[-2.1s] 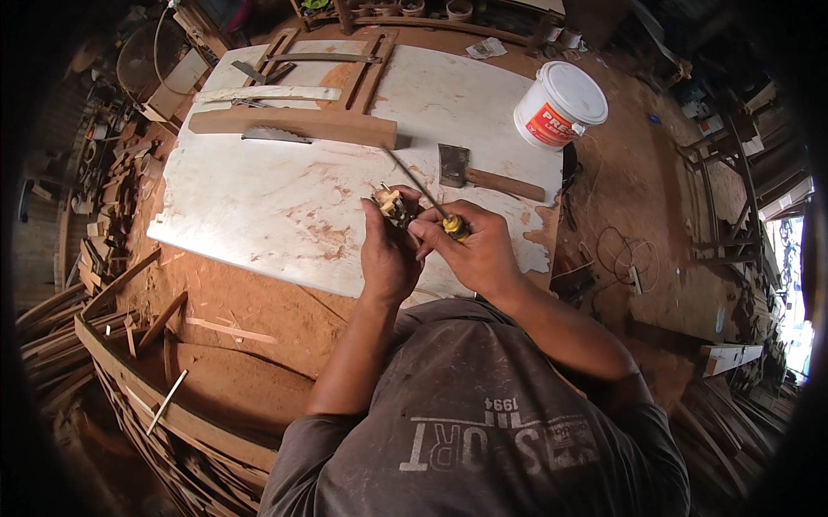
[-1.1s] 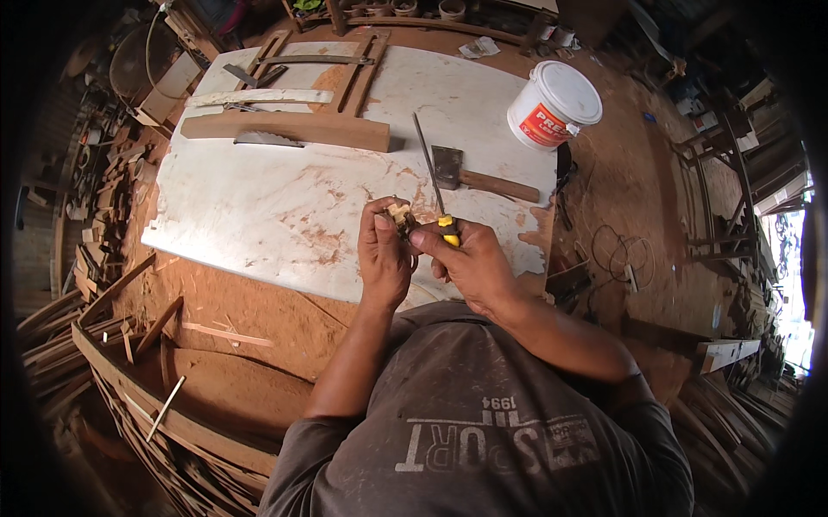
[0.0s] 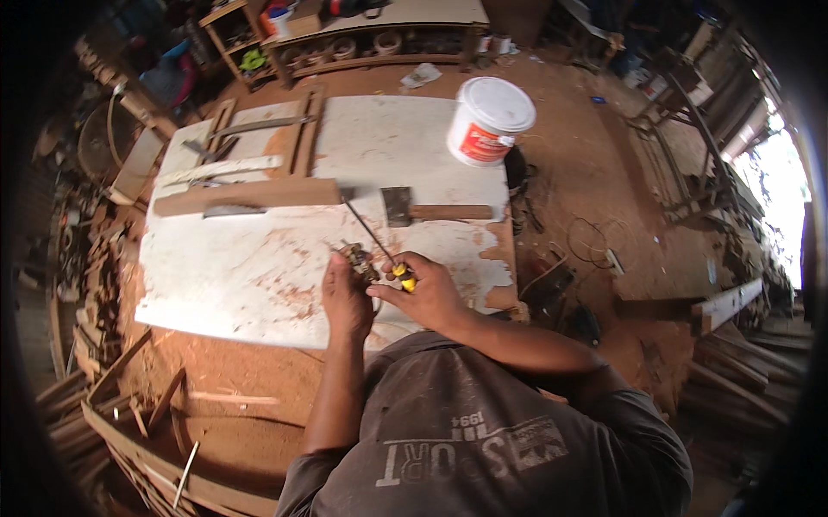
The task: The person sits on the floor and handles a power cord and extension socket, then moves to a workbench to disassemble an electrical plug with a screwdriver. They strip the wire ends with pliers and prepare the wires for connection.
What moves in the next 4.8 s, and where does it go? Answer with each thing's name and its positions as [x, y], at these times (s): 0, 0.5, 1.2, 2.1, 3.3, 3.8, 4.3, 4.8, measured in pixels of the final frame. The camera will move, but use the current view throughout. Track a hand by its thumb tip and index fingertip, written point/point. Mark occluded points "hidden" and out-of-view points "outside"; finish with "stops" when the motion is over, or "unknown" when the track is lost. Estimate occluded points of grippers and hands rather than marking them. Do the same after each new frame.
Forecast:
yellow-handled screwdriver: [388, 256] [379, 249] [413, 232] [499, 277] [413, 293] [409, 283] [397, 264] [383, 256]
two-pin electrical plug: [357, 258] [336, 257] [316, 252] [333, 248] [335, 262] [326, 262] [329, 264] [330, 270]
cream power cord: [376, 297] [402, 309] [371, 287] [370, 295] [366, 302] [357, 308] [345, 312] [346, 306]
left hand: [334, 255]/[357, 252] [312, 262]/[333, 248] [296, 259]/[314, 245] [309, 250]/[333, 243] [308, 263]/[332, 241] [305, 264]/[331, 251] [308, 249]/[341, 256] [308, 252]/[338, 260]
right hand: [374, 290]/[391, 274] [376, 276]/[380, 271] [408, 255]/[415, 258] [506, 291]/[507, 283] [433, 307]/[416, 289] [437, 292]/[420, 279] [417, 260]/[411, 254] [415, 255]/[429, 246]

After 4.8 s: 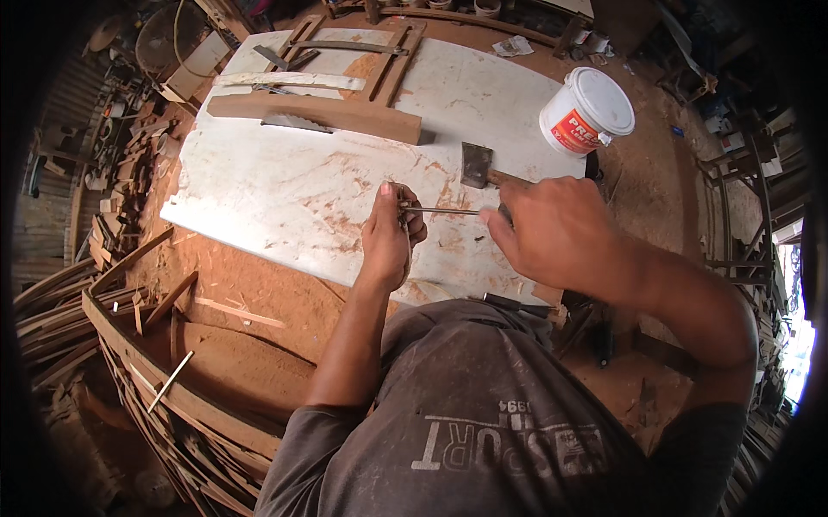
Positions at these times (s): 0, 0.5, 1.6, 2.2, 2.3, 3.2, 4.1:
yellow-handled screwdriver: [474, 212] [479, 201] [490, 202] [487, 211] [485, 212] [483, 211] [475, 203]
right hand: [509, 223]/[523, 219] [497, 215]/[510, 187] [519, 222]/[518, 198] [512, 228]/[515, 206] [509, 229]/[512, 207] [516, 224]/[525, 218] [503, 207]/[503, 191]

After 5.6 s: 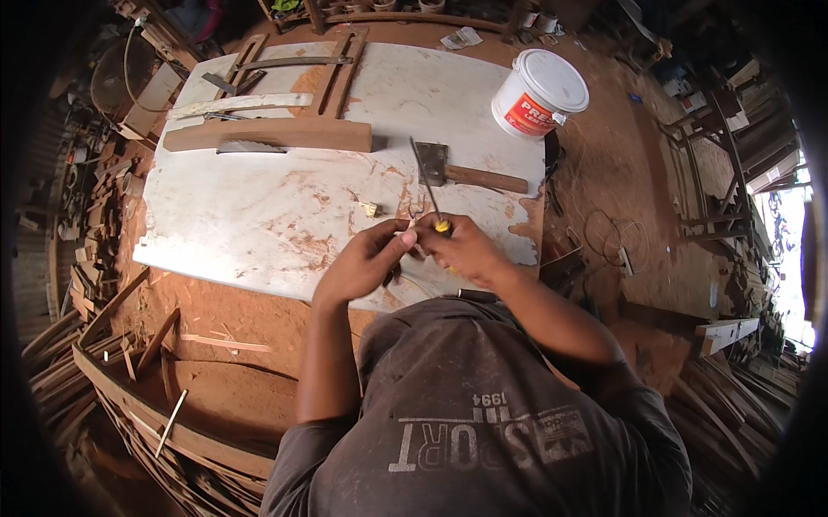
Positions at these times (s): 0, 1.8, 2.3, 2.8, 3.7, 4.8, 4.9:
cream power cord: [411, 230] [421, 286] [418, 293] [424, 288] [440, 265] [463, 313] [461, 308]
left hand: [403, 225]/[408, 230] [400, 270]/[411, 266] [388, 270]/[405, 273] [394, 265]/[409, 270] [426, 250]/[431, 257] [445, 283]/[452, 297] [443, 278]/[451, 291]
right hand: [413, 232]/[421, 241] [437, 303]/[445, 296] [438, 313]/[444, 306] [445, 309]/[453, 305] [472, 269]/[470, 248] [482, 292]/[486, 329] [481, 288]/[481, 325]

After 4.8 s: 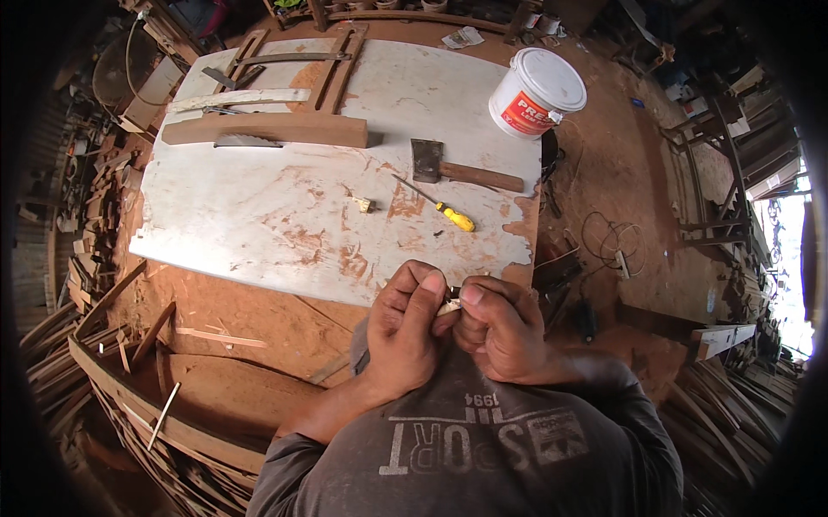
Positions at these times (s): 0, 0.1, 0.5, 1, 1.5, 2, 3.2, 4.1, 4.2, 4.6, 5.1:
cream power cord: [449, 306] [447, 302] [447, 258] [454, 254] [452, 247] [452, 282] [452, 272] [452, 276] [449, 274] [405, 246] [409, 249]
left hand: [431, 276]/[439, 290] [429, 271]/[438, 284] [444, 275]/[426, 251] [443, 257]/[451, 249] [448, 247]/[449, 264] [430, 248]/[440, 268] [440, 266]/[444, 276] [439, 260]/[446, 281] [436, 255]/[445, 275] [389, 234]/[389, 224] [389, 217]/[401, 211]
right hand: [469, 286]/[472, 323] [469, 282]/[467, 319] [473, 235]/[481, 222] [458, 273]/[465, 261] [461, 276]/[474, 267] [481, 260]/[501, 292] [464, 265]/[460, 263] [450, 302]/[468, 301] [448, 297]/[463, 296] [445, 262]/[438, 249] [428, 239]/[411, 210]

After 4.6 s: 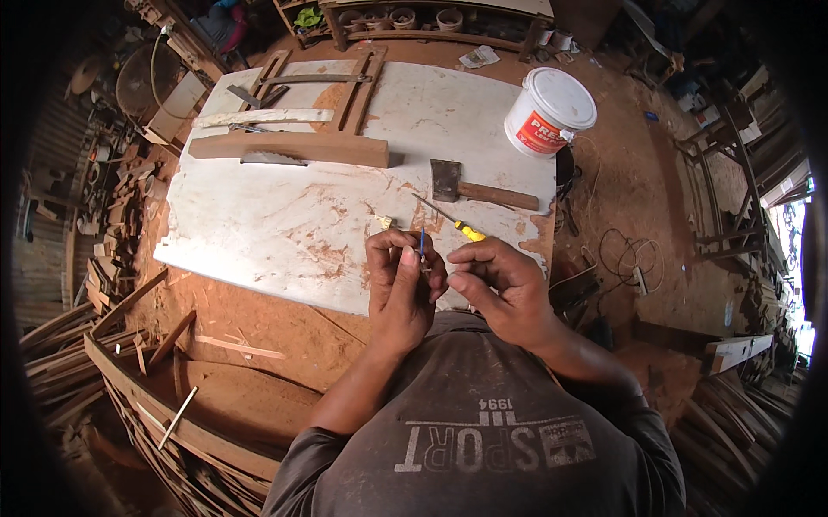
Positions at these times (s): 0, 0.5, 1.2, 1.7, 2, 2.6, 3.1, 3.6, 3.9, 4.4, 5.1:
cream power cord: [423, 260] [426, 263] [431, 256] [416, 272] [413, 258] [419, 264] [413, 286] [429, 288] [440, 291] [449, 297] [381, 299]
left hand: [408, 249]/[409, 240] [409, 233]/[419, 228] [413, 241]/[424, 248] [403, 228]/[414, 245] [400, 233]/[414, 246] [405, 235]/[414, 250] [400, 266]/[400, 269] [418, 301]/[413, 294] [442, 306]/[436, 304] [448, 291]/[443, 289] [456, 281]/[459, 296]
right hand: [460, 275]/[453, 262] [444, 254]/[429, 227] [438, 267]/[447, 248] [422, 265]/[432, 262] [418, 277]/[435, 277] [426, 276]/[443, 278] [416, 274]/[426, 302] [433, 268]/[441, 293] [447, 281]/[454, 300] [453, 287]/[460, 307] [462, 299]/[469, 300]

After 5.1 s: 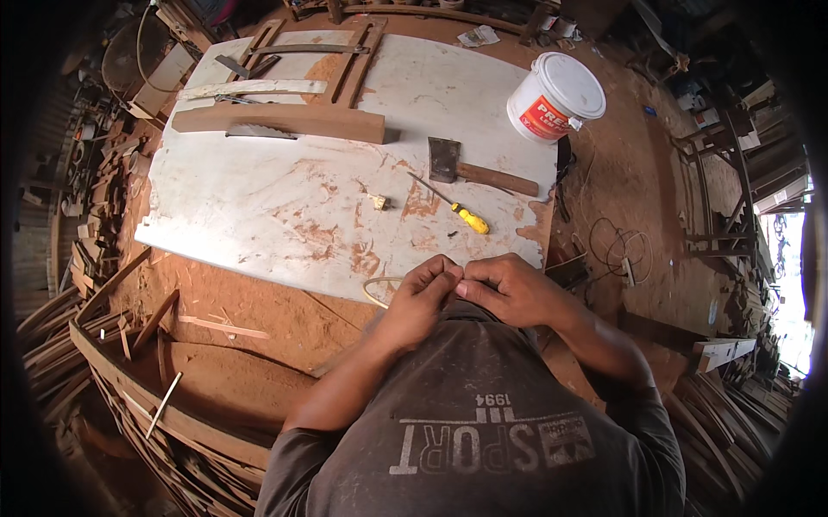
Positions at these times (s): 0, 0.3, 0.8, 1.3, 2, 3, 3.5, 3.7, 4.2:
cream power cord: [375, 287] [382, 282] [448, 268] [436, 256] [459, 250] [456, 279] [461, 302] [463, 313] [445, 309]
left hand: [455, 270]/[459, 286] [453, 265]/[457, 284] [433, 250]/[434, 275] [410, 252]/[434, 258] [441, 266]/[446, 247] [446, 273]/[448, 289] [446, 286]/[452, 306] [450, 296]/[455, 315] [431, 281]/[437, 307]
right hand: [463, 291]/[469, 291] [465, 289]/[480, 296] [463, 259]/[486, 284] [456, 239]/[477, 261] [455, 267]/[459, 267] [458, 294]/[469, 311] [469, 315]/[492, 334] [480, 321]/[507, 338] [475, 301]/[502, 329]

